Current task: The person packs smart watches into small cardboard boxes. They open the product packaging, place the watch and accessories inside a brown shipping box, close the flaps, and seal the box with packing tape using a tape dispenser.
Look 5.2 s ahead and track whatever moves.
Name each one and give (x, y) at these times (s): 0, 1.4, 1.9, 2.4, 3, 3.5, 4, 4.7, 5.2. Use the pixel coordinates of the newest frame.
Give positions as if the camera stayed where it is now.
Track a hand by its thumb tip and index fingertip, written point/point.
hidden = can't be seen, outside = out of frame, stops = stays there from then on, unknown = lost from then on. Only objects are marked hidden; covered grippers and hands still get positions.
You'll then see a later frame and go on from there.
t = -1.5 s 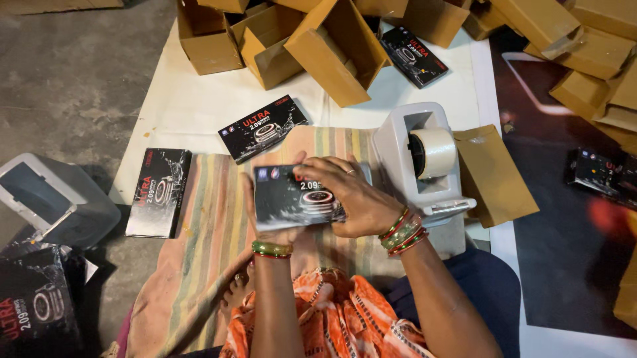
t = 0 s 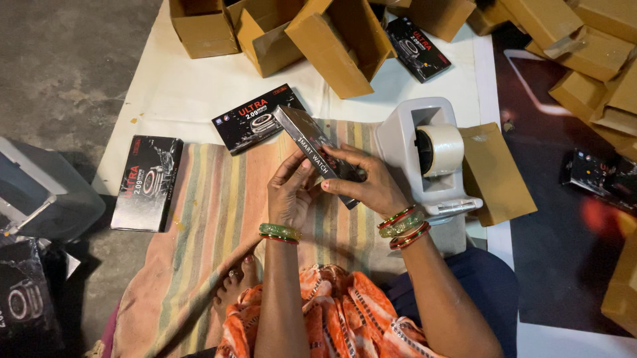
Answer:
black ULTRA smart watch box lid: (318, 156) (322, 161) (332, 150) (336, 143) (345, 129) (353, 138) stops
white tray with watch, strap and cable: hidden (309, 174) (304, 178) (255, 166) (310, 170) (324, 167) (321, 175) (329, 159) (294, 137)
left hand: (306, 163)/(306, 149) (298, 170)/(300, 147) (287, 160)/(284, 147) (224, 166)/(221, 153) (282, 156)/(286, 144) (312, 164)/(300, 137) (300, 150)/(303, 166) (329, 172)/(323, 153) (299, 156)/(290, 148)
right hand: (325, 189)/(325, 151) (325, 186)/(324, 155) (329, 177)/(332, 144) (335, 182)/(349, 132) (359, 145)/(349, 143) (341, 173)/(341, 152) (335, 177)/(332, 162) (345, 156)/(346, 146) (336, 183)/(337, 145)

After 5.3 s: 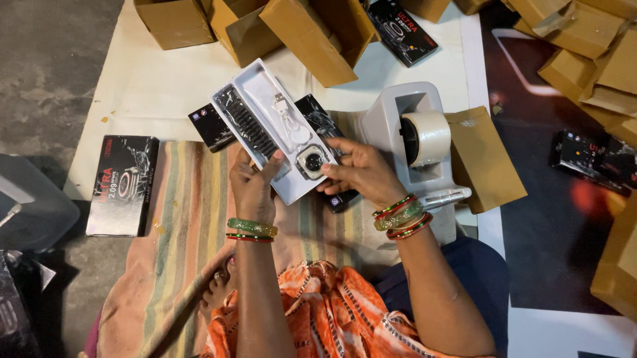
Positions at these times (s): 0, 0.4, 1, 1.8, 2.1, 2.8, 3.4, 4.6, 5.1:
black ULTRA smart watch box lid: (324, 147) (324, 147) (316, 145) (319, 135) (303, 144) (301, 154) (309, 158) (310, 159) (287, 168)
white tray with watch, strap and cable: (273, 131) (276, 140) (228, 144) (272, 161) (290, 184) hidden hidden hidden hidden
left hand: (280, 154)/(270, 142) (251, 144)/(264, 141) (204, 155)/(213, 143) (252, 163)/(255, 172) (268, 165)/(268, 175) (282, 157)/(281, 160) (282, 161)/(282, 159) (293, 152)/(253, 134) (248, 156)/(244, 157)
right hand: (323, 169)/(319, 142) (326, 162)/(315, 166) (311, 189)/(332, 121) (318, 181)/(349, 112) (303, 184)/(335, 122) (304, 214)/(315, 143) (306, 223)/(320, 148) (313, 233)/(304, 163) (308, 210)/(307, 155)

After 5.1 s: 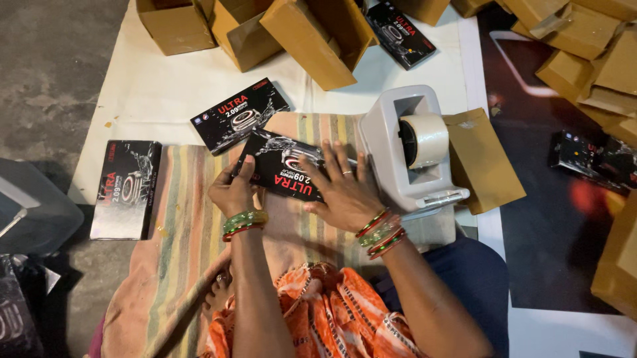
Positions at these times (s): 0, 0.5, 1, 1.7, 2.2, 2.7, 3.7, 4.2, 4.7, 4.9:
black ULTRA smart watch box lid: (287, 169) (322, 179) stops
small brown cardboard shipping box: (532, 8) (532, 8) (532, 8) (532, 8) (532, 8) (532, 8) outside (374, 91) (286, 183) (265, 214)
left hand: (249, 158)/(244, 159) (262, 163)/(237, 159) (316, 171)/(312, 162) (315, 174)/(316, 170) (340, 169)/(342, 166) (260, 147)/(275, 145) (272, 161)/(280, 160) (222, 159)/(200, 140) (326, 229)/(220, 142) (280, 189)/(221, 147)
right hand: (307, 210)/(305, 156) (332, 166)/(317, 146) (331, 201)/(313, 158) (345, 208)/(322, 174) (392, 189)/(371, 176) (540, 37)/(547, 23) (592, 6)/(597, 5) (451, 127)/(483, 98) (326, 181)/(330, 165) (302, 202)/(301, 188)

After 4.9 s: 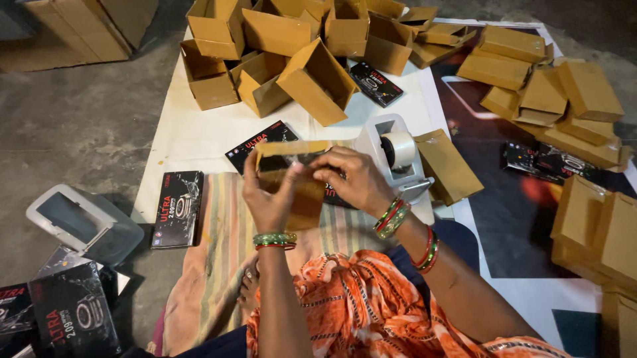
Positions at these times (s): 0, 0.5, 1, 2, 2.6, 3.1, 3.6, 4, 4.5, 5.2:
black ULTRA smart watch box lid: (336, 195) (331, 183) (324, 190) (350, 205) (434, 140) (365, 123) (329, 126) (301, 146) (295, 149) hidden
small brown cardboard shipping box: (292, 184) (286, 185) (277, 184) (283, 188) (303, 162) (300, 165) (302, 165) (296, 163) (293, 159) (298, 161)
left hand: (300, 168)/(259, 146) (271, 160)/(248, 143) (252, 163)/(236, 144) (272, 154)/(253, 155) (294, 129)/(287, 132) (288, 116)/(290, 121) (288, 116)/(293, 123) (279, 116)/(285, 122) (275, 127)/(273, 118) (274, 144)/(271, 131)
right hand: (316, 173)/(315, 164) (334, 198)/(340, 164) (335, 225)/(351, 178) (374, 224)/(374, 219) (485, 168)/(483, 143) (421, 127)/(422, 100) (402, 109)/(359, 75) (325, 147)/(308, 123) (329, 154)/(306, 139) (333, 132)/(310, 115)

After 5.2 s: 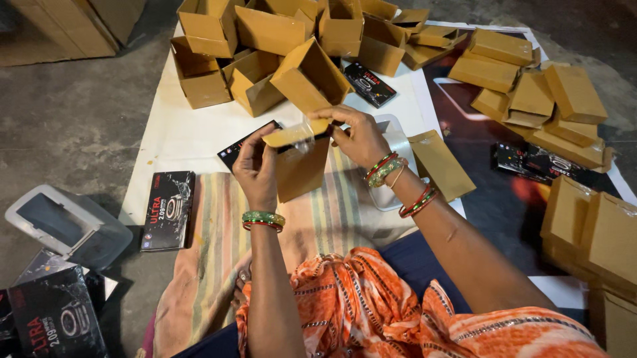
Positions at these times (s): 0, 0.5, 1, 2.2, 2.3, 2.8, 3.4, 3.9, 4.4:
left hand: (271, 142)/(268, 128) (268, 146)/(273, 132) (275, 157)/(280, 138) (283, 136)/(275, 129) (284, 137)/(274, 137) (284, 138)/(274, 139) (285, 142)/(272, 140) (287, 145)/(275, 136) (287, 137)/(277, 135)
right hand: (333, 129)/(310, 111) (332, 138)/(314, 122) (330, 131)/(300, 120) (306, 166)/(296, 116) (303, 163)/(297, 115) (299, 146)/(298, 116) (309, 137)/(296, 115) (302, 140)/(306, 121) (307, 146)/(292, 122)

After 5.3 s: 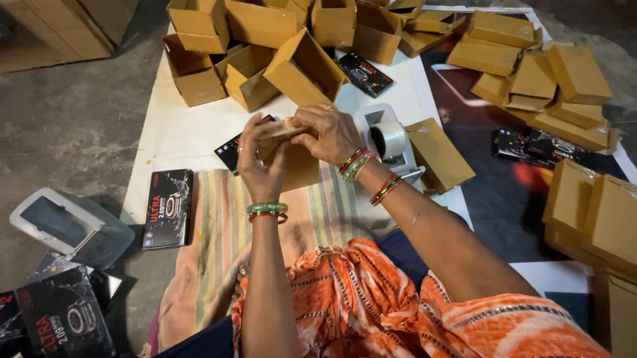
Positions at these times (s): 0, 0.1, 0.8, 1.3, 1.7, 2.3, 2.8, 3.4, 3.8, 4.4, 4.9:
small brown cardboard shipping box: (292, 156) (290, 156) (302, 185) (301, 188) (303, 185) (301, 187) (300, 186) (305, 185) (312, 184) (297, 180) (305, 172)
left hand: (285, 145)/(265, 123) (290, 148)/(250, 125) (284, 182)/(253, 184) (289, 184)/(253, 180) (286, 182)/(252, 185) (288, 182)/(259, 186) (285, 182)/(264, 189) (276, 179)/(274, 194) (265, 172)/(270, 194) (250, 163)/(256, 174) (243, 171)/(252, 166)
right hand: (293, 142)/(297, 123) (293, 146)/(297, 126) (345, 180)/(352, 178) (313, 186)/(324, 151) (318, 208)/(333, 167) (313, 198)/(327, 159) (317, 212)/(330, 166) (355, 195)/(340, 190) (361, 186)/(363, 172) (347, 166)/(345, 161) (345, 175)/(347, 155)

